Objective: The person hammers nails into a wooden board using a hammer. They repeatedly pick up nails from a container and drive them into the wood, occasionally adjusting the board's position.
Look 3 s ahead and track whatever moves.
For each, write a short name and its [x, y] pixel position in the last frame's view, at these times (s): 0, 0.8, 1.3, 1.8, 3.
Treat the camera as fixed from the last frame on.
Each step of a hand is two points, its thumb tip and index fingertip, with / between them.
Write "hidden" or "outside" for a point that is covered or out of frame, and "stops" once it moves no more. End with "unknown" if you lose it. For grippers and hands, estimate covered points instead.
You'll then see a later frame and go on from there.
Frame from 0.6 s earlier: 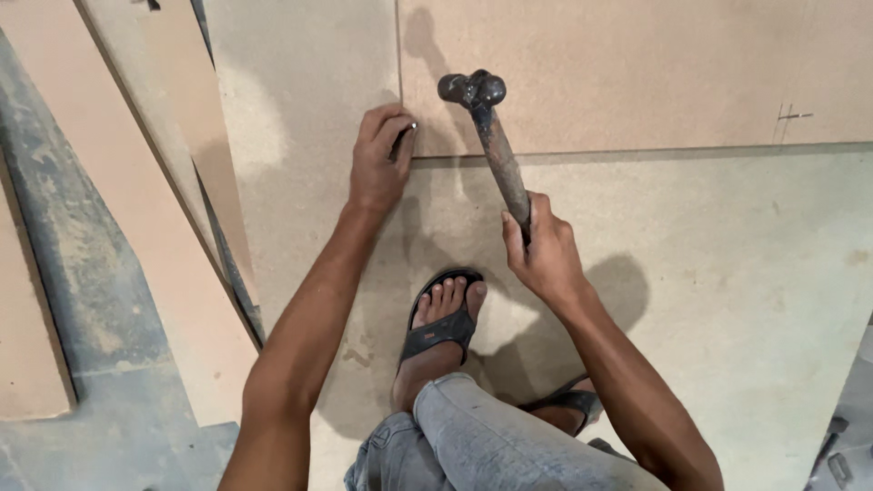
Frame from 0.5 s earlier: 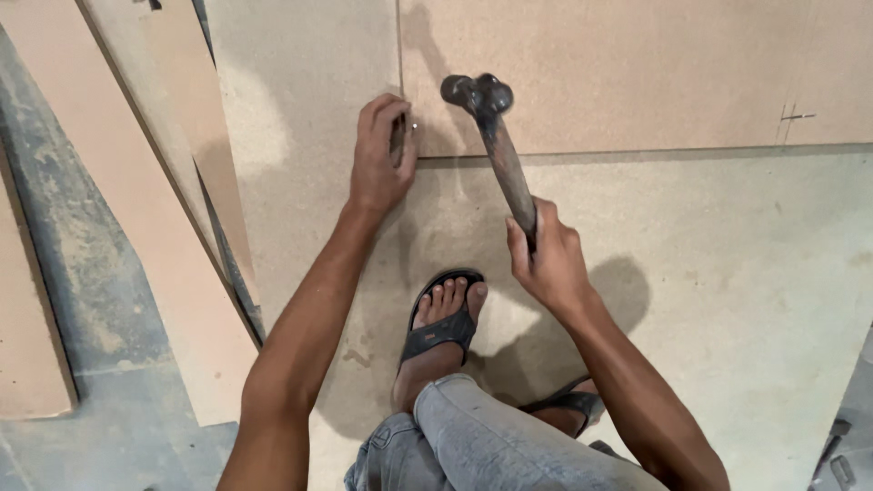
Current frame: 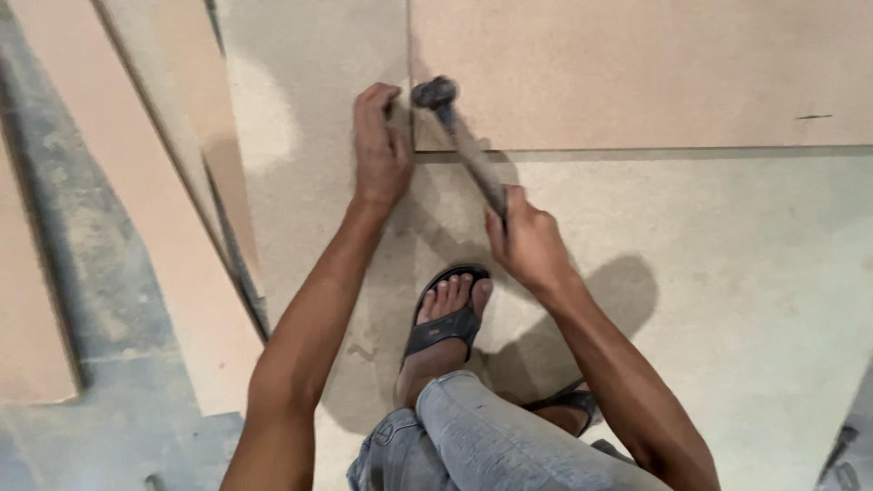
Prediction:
ball-peen hammer with wooden handle: [472, 158] [557, 115] [526, 38] [611, 230] [535, 413]
small wooden box of nails: hidden outside outside hidden [670, 320]
left hand: [391, 126]/[399, 85] [383, 31]/outside outside unknown
right hand: [490, 207]/[505, 192] [538, 123]/[532, 135] [512, 44]/[506, 44] [587, 230]/[603, 246] [594, 313]/[611, 318]

